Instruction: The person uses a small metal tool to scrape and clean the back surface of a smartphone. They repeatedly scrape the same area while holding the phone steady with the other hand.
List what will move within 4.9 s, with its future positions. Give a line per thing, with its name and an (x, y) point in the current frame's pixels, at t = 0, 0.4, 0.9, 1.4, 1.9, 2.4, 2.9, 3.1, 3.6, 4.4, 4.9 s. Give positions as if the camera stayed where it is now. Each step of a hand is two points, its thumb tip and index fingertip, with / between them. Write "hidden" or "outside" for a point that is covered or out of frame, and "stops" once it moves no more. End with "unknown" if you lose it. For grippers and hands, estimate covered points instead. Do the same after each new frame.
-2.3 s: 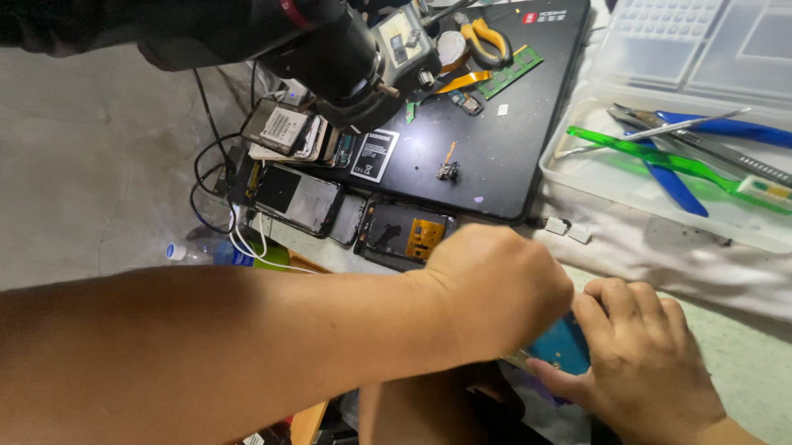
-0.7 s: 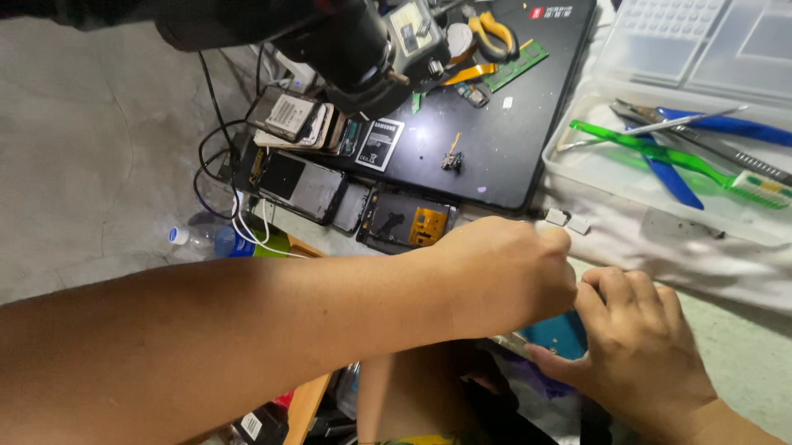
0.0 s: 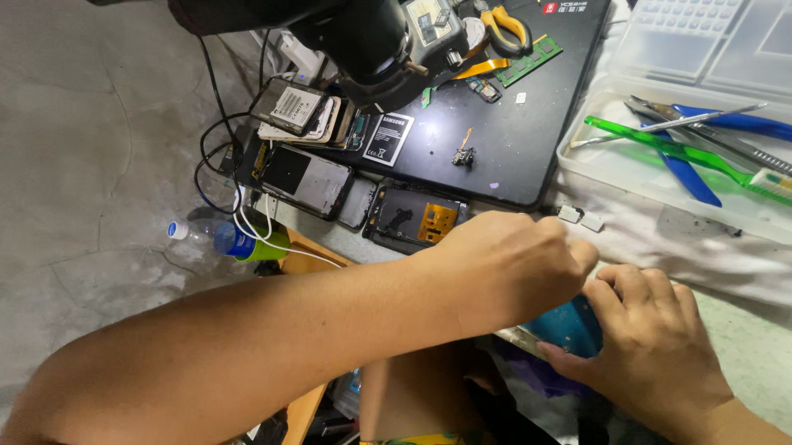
smartphone with exposed teal surface: (572, 325) (567, 317) (559, 297) (633, 262) (607, 290) (574, 299) (568, 284) (569, 281) (567, 280) (571, 281) (571, 286)
small metal scraper with pink end: hidden (503, 229) (484, 272) (509, 281) (467, 295) (460, 298) (463, 293) hidden hidden hidden hidden
left hand: (564, 280)/(557, 266) (515, 263)/(485, 232) (503, 283)/(506, 282) (509, 296)/(506, 280) (459, 307)/(456, 293) (465, 312)/(451, 298) (468, 306)/(428, 264) (502, 302)/(488, 286) (521, 305)/(512, 289) (534, 311)/(541, 298) (527, 306)/(513, 292)
right hand: (556, 346)/(590, 288) (553, 349)/(575, 276) (562, 344)/(556, 277) (625, 286)/(651, 226) (599, 303)/(597, 232) (613, 296)/(609, 260) (582, 333)/(580, 266) (587, 331)/(582, 264) (583, 330)/(580, 264) (583, 332)/(580, 263) (583, 341)/(588, 270)

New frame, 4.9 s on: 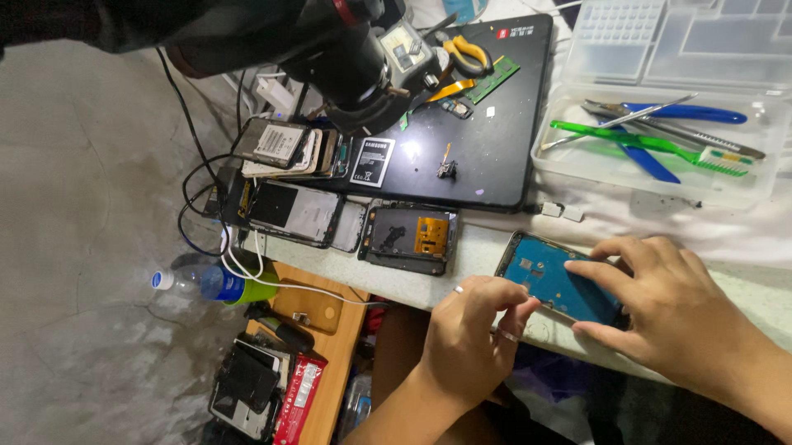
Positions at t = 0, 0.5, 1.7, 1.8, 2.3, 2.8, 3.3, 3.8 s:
left hand: (531, 299)/(518, 287) (532, 318)/(523, 320) (530, 321)/(522, 330) (532, 323)/(524, 332) (531, 324)/(525, 334) (560, 315)/(539, 319) (557, 336)/(541, 322) (497, 329)/(504, 322)

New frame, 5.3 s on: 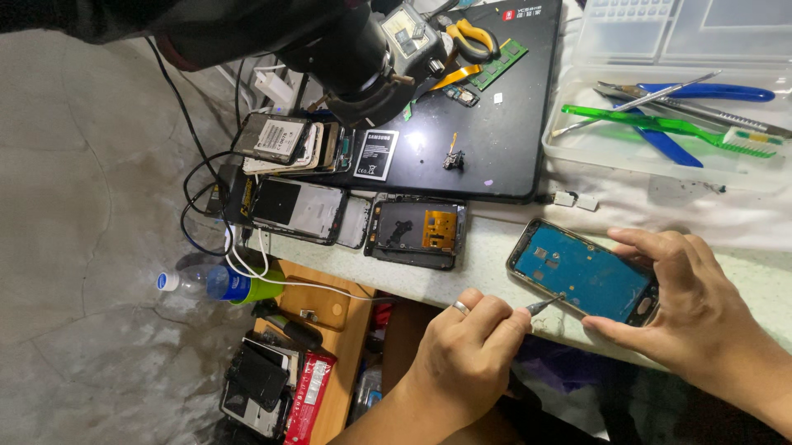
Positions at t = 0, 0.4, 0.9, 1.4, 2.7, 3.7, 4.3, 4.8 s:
smartphone with exposed teal surface: (583, 276) (584, 273) (596, 272) stops
left hand: (510, 330)/(523, 312) (542, 334)/(531, 324) (541, 314)/(541, 307) (538, 282)/(537, 277) (544, 281)/(541, 271) (565, 253)/(552, 254) (570, 258)/(553, 259) (582, 259)/(578, 250)
right hand: (596, 325)/(619, 233) (597, 322)/(618, 234) (600, 324)/(624, 233) (600, 322)/(618, 240) (600, 323)/(617, 239) (598, 322)/(611, 239) (553, 261)/(568, 236) (564, 254)/(579, 232)

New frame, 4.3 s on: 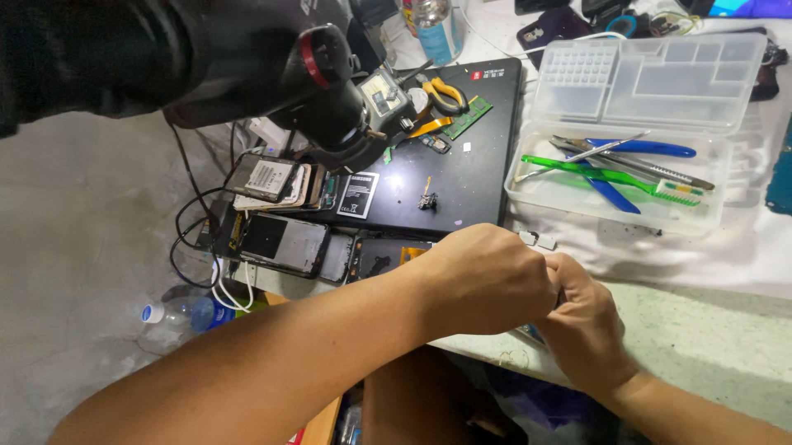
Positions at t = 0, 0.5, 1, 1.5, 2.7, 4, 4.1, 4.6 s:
smartphone with exposed teal surface: (544, 311) (548, 311) (551, 310) (554, 309) (573, 297) (570, 296) (569, 298) (566, 304)
left hand: (520, 293)/(505, 293) (530, 294)/(528, 285) (528, 317)/(501, 307) (513, 310)/(497, 306) (518, 291)/(525, 268) (526, 294)/(536, 272) (527, 298)/(540, 279) (527, 300)/(542, 276)
right hand: (510, 295)/(524, 272) (521, 288)/(534, 268) (521, 292)/(533, 277) (518, 291)/(550, 254) (512, 292)/(546, 248) (515, 286)/(531, 245) (520, 286)/(533, 246) (513, 296)/(558, 235)

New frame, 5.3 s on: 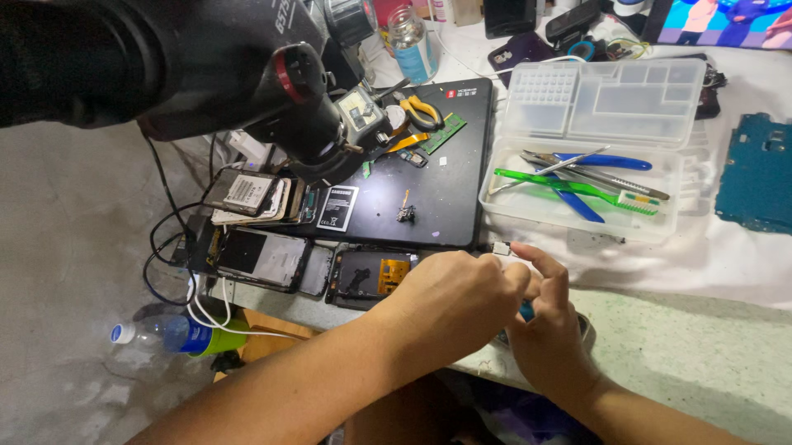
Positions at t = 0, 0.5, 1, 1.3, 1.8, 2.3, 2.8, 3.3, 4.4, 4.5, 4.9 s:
smartphone with exposed teal surface: (533, 316) (531, 317) (524, 328) (518, 329) (513, 330) (510, 331) (505, 333) (495, 333) (500, 328) stops
left hand: (497, 308)/(497, 290) (498, 298)/(502, 273) (505, 294)/(518, 275) (497, 295)/(501, 275) (492, 293)/(495, 275) (496, 294)/(488, 282) (476, 290)/(474, 281) (437, 363)/(417, 373) (474, 312)/(474, 304) (477, 313)/(475, 306) (481, 312)/(480, 303)
right hand: (494, 302)/(523, 247) (489, 313)/(500, 277) (537, 270)/(539, 242) (511, 305)/(517, 289) (507, 311)/(506, 290) (508, 308)/(506, 289) (499, 313)/(495, 289) (432, 225)/(431, 221) (528, 372)/(524, 296) stops

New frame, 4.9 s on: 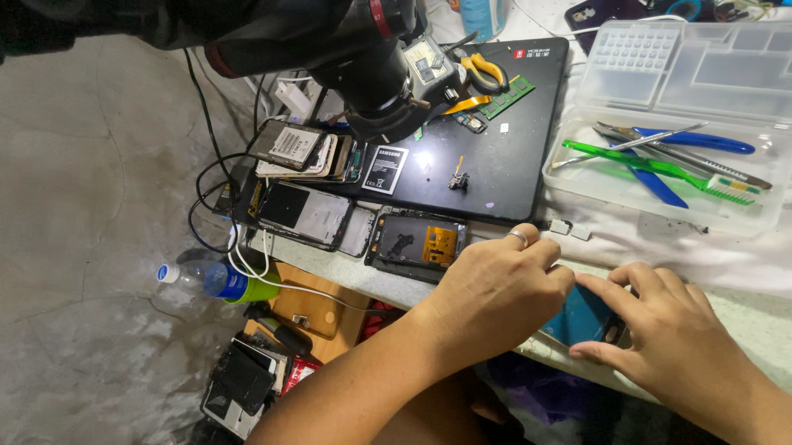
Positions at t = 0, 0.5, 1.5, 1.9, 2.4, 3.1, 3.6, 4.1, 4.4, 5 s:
smartphone with exposed teal surface: (572, 309) (573, 309) (572, 310) (574, 310) (575, 311) (590, 304) (593, 310) stops
left hand: (546, 288)/(546, 280) (548, 288)/(545, 282) (556, 293)/(550, 284) (554, 290)/(544, 283) (590, 296)/(578, 289) (600, 287)/(587, 288) (608, 285)/(607, 266) (597, 291)/(591, 288) (597, 296)/(593, 279) (588, 288)/(582, 279)
right hand: (579, 355)/(584, 280) (578, 356)/(585, 280) (580, 356)/(588, 285) (581, 354)/(587, 283) (578, 354)/(604, 302) (580, 351)/(599, 287) (568, 278)/(583, 245) (576, 281)/(608, 247) (565, 283)/(584, 253) (578, 289)/(574, 263)

